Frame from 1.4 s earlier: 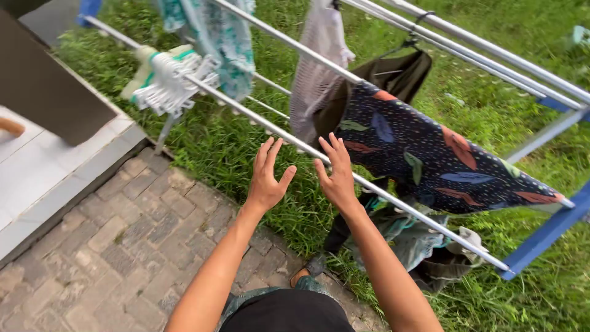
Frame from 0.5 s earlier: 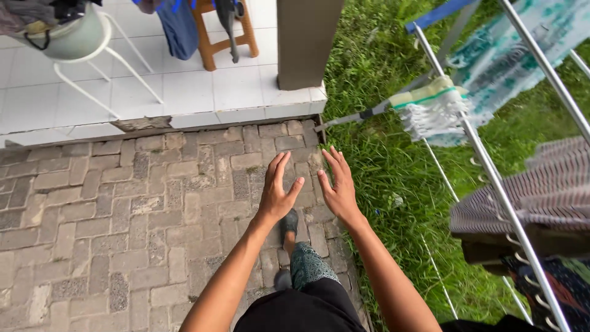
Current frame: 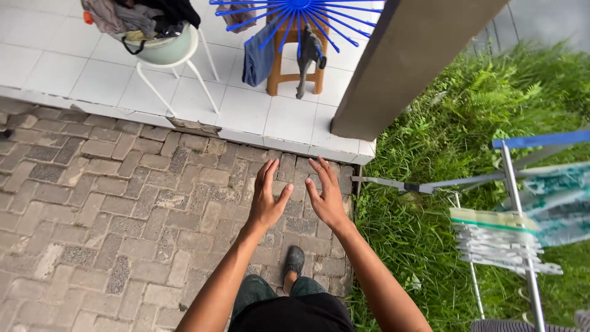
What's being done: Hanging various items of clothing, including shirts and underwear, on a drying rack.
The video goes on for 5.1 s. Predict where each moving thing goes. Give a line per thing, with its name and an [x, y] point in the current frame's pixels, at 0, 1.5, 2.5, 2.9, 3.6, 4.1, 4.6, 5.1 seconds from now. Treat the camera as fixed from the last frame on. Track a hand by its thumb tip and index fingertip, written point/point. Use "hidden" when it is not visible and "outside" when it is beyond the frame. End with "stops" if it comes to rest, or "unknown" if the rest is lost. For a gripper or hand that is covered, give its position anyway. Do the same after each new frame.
black shirt with pink trim: [171, 11] [171, 11] [154, 6] outside outside [188, 14] [206, 16] [254, 50]
left hand: [292, 185]/[275, 159] [147, 49]/[125, 33] [147, 47]/[139, 35] [156, 42]/[139, 27] [177, 3]/outside outside outside outside
right hand: [306, 181]/[311, 159] [163, 49]/[162, 27] [174, 1]/outside outside outside [233, 32]/[233, 15] [254, 52]/[260, 29] [315, 74]/[309, 81]

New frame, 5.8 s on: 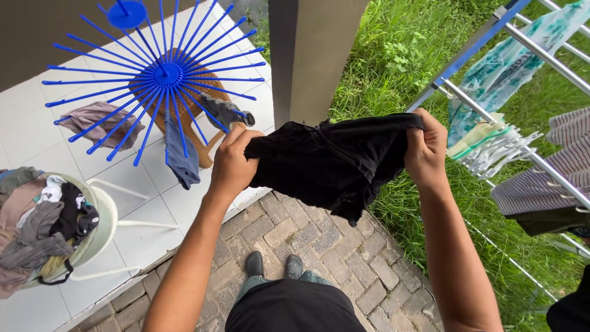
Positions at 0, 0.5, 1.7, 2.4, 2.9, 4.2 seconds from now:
black shirt with pink trim: [332, 164] [358, 187] [333, 173] [376, 168] [382, 184] [402, 179]
left hand: [259, 149]/[261, 136] [297, 152]/[317, 155] [284, 111]/[303, 99] [288, 142]/[280, 150] [338, 172]/[332, 150] [344, 199]/[342, 167]
right hand: [409, 118]/[402, 128] [430, 159]/[416, 164] [391, 157]/[386, 154] [463, 125]/[462, 122] [468, 132]/[465, 130] [463, 146]/[442, 135]

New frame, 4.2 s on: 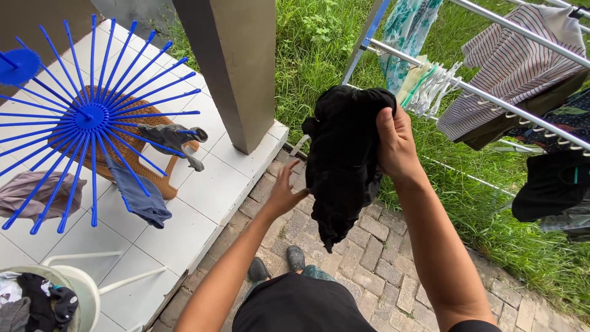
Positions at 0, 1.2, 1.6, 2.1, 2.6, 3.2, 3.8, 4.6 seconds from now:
black shirt with pink trim: [344, 159] [353, 137] [359, 158] [383, 154] [392, 153] [408, 138] [469, 181] [402, 167]
left hand: [308, 189]/[296, 159] [260, 144]/[261, 147] [350, 116]/[357, 101] [416, 117]/[416, 96] [439, 75]/[442, 67] [420, 54]/[423, 44] [425, 165]/[464, 122] [430, 153]/[435, 147]
right hand: [386, 110]/[367, 104] [444, 72]/[427, 70] [398, 112]/[390, 112] [388, 183]/[394, 169] [411, 194]/[425, 192] [457, 184]/[453, 173] [511, 146]/[510, 134] [419, 177]/[418, 170]

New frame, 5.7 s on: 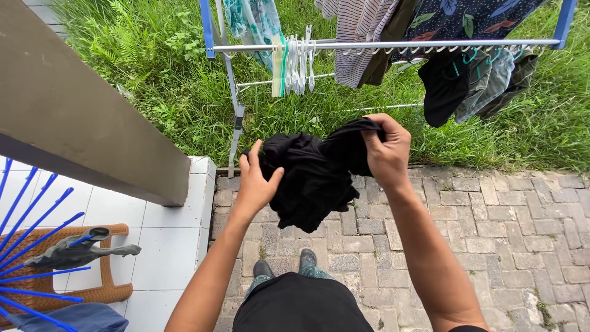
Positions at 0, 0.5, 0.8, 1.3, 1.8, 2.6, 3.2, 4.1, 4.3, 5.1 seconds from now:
black shirt with pink trim: [315, 175] [327, 159] [317, 181] [282, 199] [304, 175] [325, 174] [337, 156] [310, 174] [330, 156] [310, 171]
left hand: [281, 170]/[256, 140] [301, 179]/[298, 166] [304, 158]/[304, 157] [298, 141]/[295, 140] [274, 146]/[272, 141] [290, 170]/[282, 176] [305, 174]/[297, 161] [219, 159]/[222, 162] [265, 167]/[257, 156] [302, 126]/[315, 116]
right hand: [362, 123]/[360, 123] [354, 117]/[348, 116] [354, 125]/[352, 122] [299, 174]/[297, 163] [327, 168]/[331, 148] [361, 131]/[349, 116] [367, 138]/[359, 125] [382, 132]/[382, 113] [362, 130]/[362, 109] [334, 179]/[345, 151]

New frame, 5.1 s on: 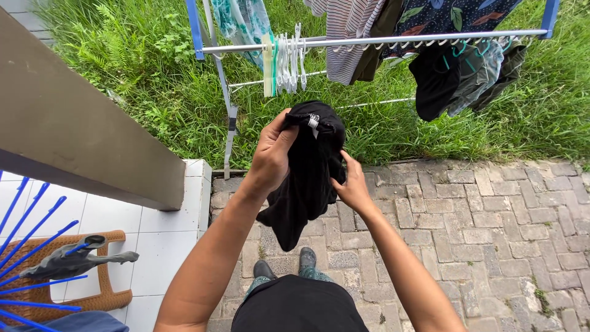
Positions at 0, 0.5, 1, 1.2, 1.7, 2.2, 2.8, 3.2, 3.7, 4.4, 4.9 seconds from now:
black shirt with pink trim: [307, 171] [286, 172] [290, 155] [301, 149] [324, 139] [335, 161] [331, 165] [323, 163] [308, 158] [304, 159] [289, 161]
left hand: [298, 125]/[311, 116] [258, 122]/[267, 113] [202, 132]/[207, 125] [222, 141]/[231, 136] [293, 139]/[306, 134] [319, 148]/[312, 148] [314, 170]/[314, 169] [283, 148]/[294, 156] [317, 156]/[293, 99] [306, 134]/[266, 95] [216, 111]/[168, 74]
right hand: [331, 178]/[342, 150] [315, 174]/[318, 161] [367, 112]/[352, 112] [372, 89]/[357, 87] [362, 67]/[351, 56] [360, 90]/[351, 87] [367, 116]/[356, 117] [383, 98]/[372, 92] [334, 137]/[331, 120] [336, 158]/[334, 146] [394, 141]/[390, 135]

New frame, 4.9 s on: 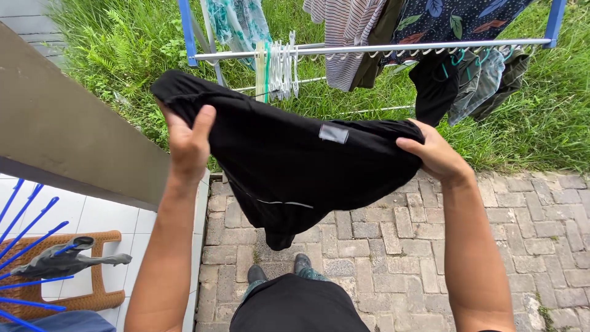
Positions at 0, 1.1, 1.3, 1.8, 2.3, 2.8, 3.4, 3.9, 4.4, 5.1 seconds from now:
black shirt with pink trim: [290, 161] [300, 134] [310, 138] [349, 139] [429, 104] [456, 98] [393, 47] [360, 40] outside [349, 92]
left hand: [217, 112]/[172, 78] [217, 121]/[170, 63] [212, 106]/[183, 45] [292, 149]/[278, 49] [364, 130]/[358, 84] [382, 139]/[388, 132] [409, 23]/outside [367, 19]/outside [276, 37]/[268, 8] [316, 73]/[314, 53]
right hand: [396, 141]/[392, 135] [426, 117]/[425, 113] [445, 113]/[435, 97] [443, 114]/[434, 103] [488, 64]/[474, 47] [528, 51]/[515, 40] [386, 109]/[387, 92] [381, 81]/[370, 71] outside [376, 94]/[374, 80]

